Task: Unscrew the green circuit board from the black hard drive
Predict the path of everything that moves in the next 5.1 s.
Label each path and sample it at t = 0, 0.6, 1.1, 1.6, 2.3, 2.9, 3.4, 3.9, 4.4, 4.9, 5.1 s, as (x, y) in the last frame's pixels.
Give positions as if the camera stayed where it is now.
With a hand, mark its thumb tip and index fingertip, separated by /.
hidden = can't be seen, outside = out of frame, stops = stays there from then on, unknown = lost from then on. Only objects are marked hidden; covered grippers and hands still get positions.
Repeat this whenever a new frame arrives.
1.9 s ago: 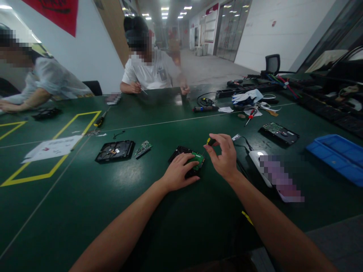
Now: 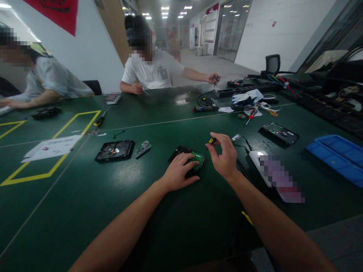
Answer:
right hand: (209, 144)/(210, 133) (208, 144)/(211, 132) (208, 145)/(210, 132) (208, 145)/(207, 130) (208, 143)/(212, 133) (210, 145)/(211, 131) (211, 145)/(207, 132) (208, 144)/(210, 133) (214, 134)/(212, 132) (214, 132)/(207, 133) (210, 134)/(207, 135)

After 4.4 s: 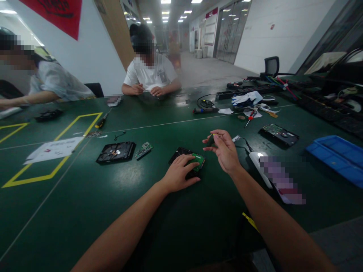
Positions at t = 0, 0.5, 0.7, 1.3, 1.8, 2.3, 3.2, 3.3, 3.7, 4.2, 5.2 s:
right hand: (214, 135)/(212, 134) (214, 134)/(207, 134) (210, 136)/(207, 137) (211, 136)/(210, 136) (210, 136)/(207, 139) (211, 136)/(204, 141) (210, 137)/(205, 137) (211, 137)/(206, 138) (210, 136)/(207, 136) (209, 137)/(208, 137) (213, 137)/(209, 138)

